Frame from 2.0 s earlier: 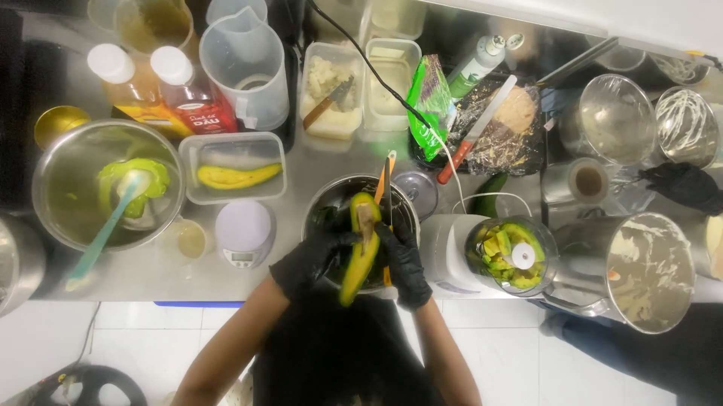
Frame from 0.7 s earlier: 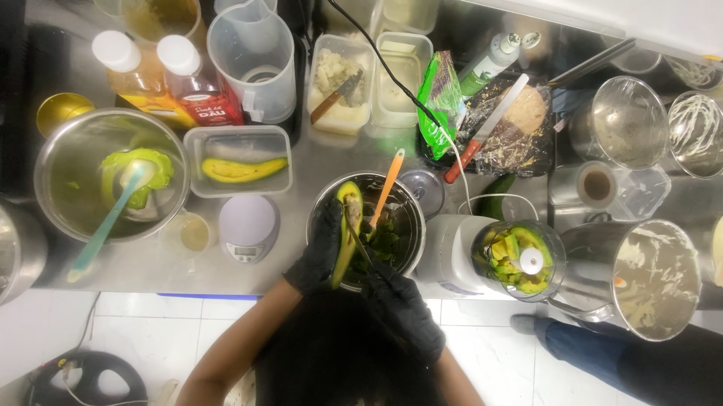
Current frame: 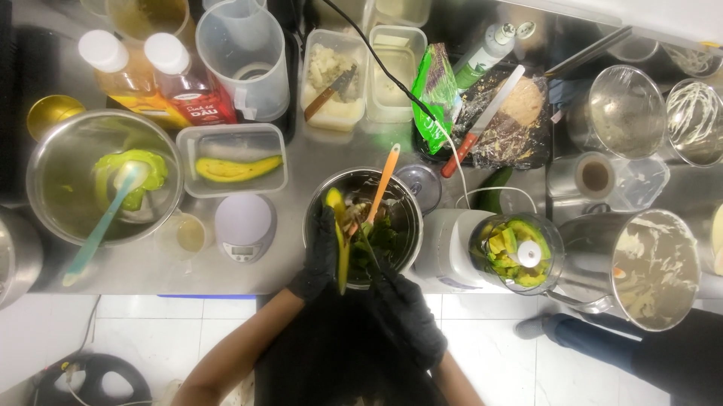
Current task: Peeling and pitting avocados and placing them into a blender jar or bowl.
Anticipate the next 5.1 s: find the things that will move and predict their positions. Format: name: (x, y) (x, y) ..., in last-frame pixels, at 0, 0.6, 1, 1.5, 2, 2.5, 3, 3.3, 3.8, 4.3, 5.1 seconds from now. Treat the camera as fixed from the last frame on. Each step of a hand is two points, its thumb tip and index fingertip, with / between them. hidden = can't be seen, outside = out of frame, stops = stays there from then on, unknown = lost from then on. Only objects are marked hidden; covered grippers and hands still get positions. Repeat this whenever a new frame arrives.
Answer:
avocado half with dark green skin: (339, 235) (339, 229) (338, 228) (336, 228) (337, 227) (337, 227) (334, 227) (335, 225) stops
small knife with yellow handle: (373, 257) (368, 276) (361, 270) (363, 273) (363, 270) (361, 273) (358, 271) (359, 274) (357, 269) (362, 271) (367, 271)
left hand: (329, 210)/(345, 196) (327, 211)/(343, 197) (318, 201)/(346, 186) (317, 200)/(349, 187) (322, 201)/(350, 188) (324, 198)/(357, 185) (323, 191)/(358, 183) (315, 201)/(343, 178) (315, 212)/(334, 177) (316, 211)/(323, 178) (318, 200)/(337, 174)
right hand: (380, 287)/(374, 267) (374, 302)/(376, 283) (371, 302)/(370, 283) (371, 301)/(371, 279) (371, 300)/(369, 281) (363, 297)/(360, 284) (369, 301)/(368, 286) (361, 296)/(361, 274) (365, 300)/(362, 286) (370, 305)/(370, 281) (369, 300)/(369, 281)

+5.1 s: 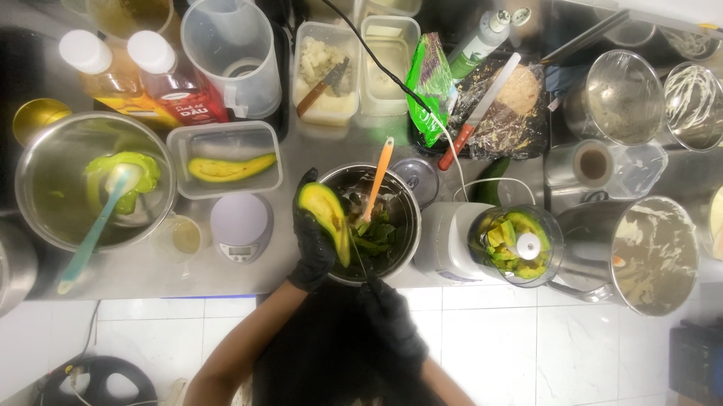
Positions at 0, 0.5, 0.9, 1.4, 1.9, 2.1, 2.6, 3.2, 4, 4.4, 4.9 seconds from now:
avocado half with dark green skin: (329, 219) (335, 216) (332, 213) (327, 211) (333, 213) (328, 211) (353, 207) (331, 209) (343, 211) (334, 207) (334, 207)
small knife with yellow handle: (363, 268) (358, 265) (363, 263) (364, 261) (369, 266) (367, 271) (367, 239) (381, 247) (340, 239) (382, 244) (378, 245)
left hand: (309, 200)/(329, 172) (285, 212)/(307, 190) (287, 215)/(312, 195) (291, 221)/(318, 203) (287, 229)/(316, 213) (314, 197)/(345, 184) (327, 191)/(358, 181) (301, 182)/(345, 175) (326, 191)/(348, 178) (307, 177)/(331, 159) (302, 176)/(336, 161)
right hand: (365, 298)/(365, 278) (368, 298)/(365, 280) (377, 302)/(376, 281) (376, 292)/(373, 278) (381, 300)/(377, 284) (387, 301)/(384, 284) (350, 262)/(354, 219) (367, 261)/(367, 245) (357, 255)/(352, 241) (372, 264)/(374, 249) (361, 260)/(362, 244)

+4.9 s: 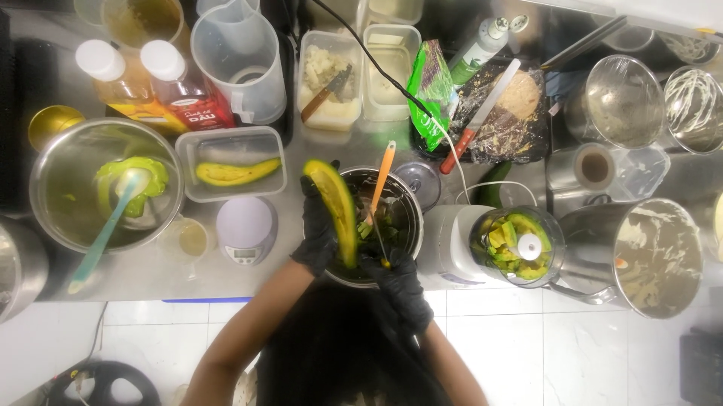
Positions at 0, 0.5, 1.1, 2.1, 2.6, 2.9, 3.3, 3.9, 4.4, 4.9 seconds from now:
avocado half with dark green skin: (338, 210) (346, 210) (350, 221) (347, 212) (334, 218) (345, 209) (349, 210) (351, 220) (342, 218) (345, 219)
small knife with yellow handle: (382, 247) (378, 246) (369, 248) (347, 240) (415, 230) (371, 235) (351, 231) (363, 224) (360, 217) (348, 223)
left hand: (306, 179)/(339, 165) (314, 177)/(352, 162) (342, 183)/(369, 188) (347, 193)/(372, 193) (327, 177)/(355, 192) (333, 184)/(352, 189) (350, 197)/(362, 198) (347, 201)/(359, 200) (334, 192)/(351, 191) (344, 205)/(351, 198)
right hand: (365, 262)/(366, 246) (363, 260)/(366, 243) (363, 268)/(359, 253) (358, 259)/(364, 244) (395, 244)/(399, 238) (361, 259)/(365, 236) (359, 253)/(365, 235) (368, 246)/(374, 226) (369, 242)/(369, 219) (358, 242)/(364, 227)

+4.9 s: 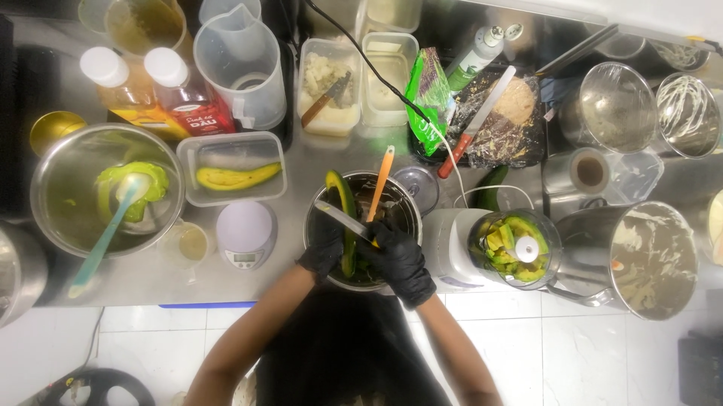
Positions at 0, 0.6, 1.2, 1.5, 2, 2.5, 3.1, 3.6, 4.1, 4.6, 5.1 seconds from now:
avocado half with dark green skin: (346, 220) (350, 228) (351, 225) (356, 219) (354, 219) (356, 220) (355, 217) (357, 222) (364, 227) (359, 224) (365, 239)
small knife with yellow handle: (349, 223) (386, 204) (385, 228) (374, 221) (387, 225) (377, 221) (380, 217) (390, 217) (399, 225) (400, 218) (404, 212)
left hand: (345, 206)/(352, 200) (352, 204)/(365, 201) (344, 200)/(358, 194) (352, 209)/(352, 195) (353, 214)/(350, 196) (355, 216)/(352, 196) (351, 210)/(352, 196) (354, 215)/(355, 201) (361, 218)/(362, 205) (356, 216)/(359, 202) (357, 231)/(356, 211)
right hand: (359, 242)/(365, 228) (389, 220)/(391, 211) (369, 240)/(372, 220) (367, 243)/(369, 229) (371, 237)/(371, 221) (372, 241)/(377, 233) (370, 237)/(376, 222) (377, 229)/(380, 212) (389, 244)/(385, 220) (380, 220)/(383, 208) (392, 219)/(391, 208)

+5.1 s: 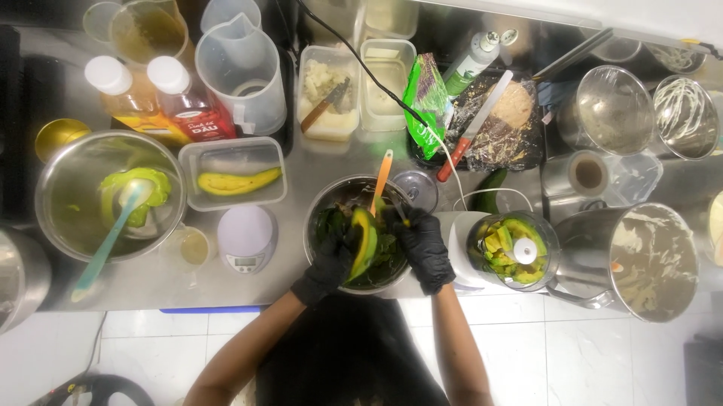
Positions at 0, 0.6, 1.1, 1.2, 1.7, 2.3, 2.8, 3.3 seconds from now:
avocado half with dark green skin: (363, 241) (351, 229) (350, 232) (349, 233) (348, 234) (352, 229) (345, 220) (311, 209)
small knife with yellow handle: (401, 213) (380, 228) (380, 229) (379, 228) (377, 235) (407, 214) (414, 209) (460, 228)
left hand: (355, 233)/(353, 214) (341, 213)/(352, 199) (337, 214)/(351, 200) (335, 213)/(352, 203) (349, 222)/(356, 201) (352, 226)/(361, 211) (359, 235)/(360, 196) (333, 226)/(312, 162)
right hand: (389, 220)/(388, 210) (366, 247)/(369, 227) (366, 238)/(367, 226) (365, 237)/(367, 226) (367, 249)/(363, 233) (382, 231)/(386, 213) (391, 234)/(394, 221) (431, 227)/(436, 221)

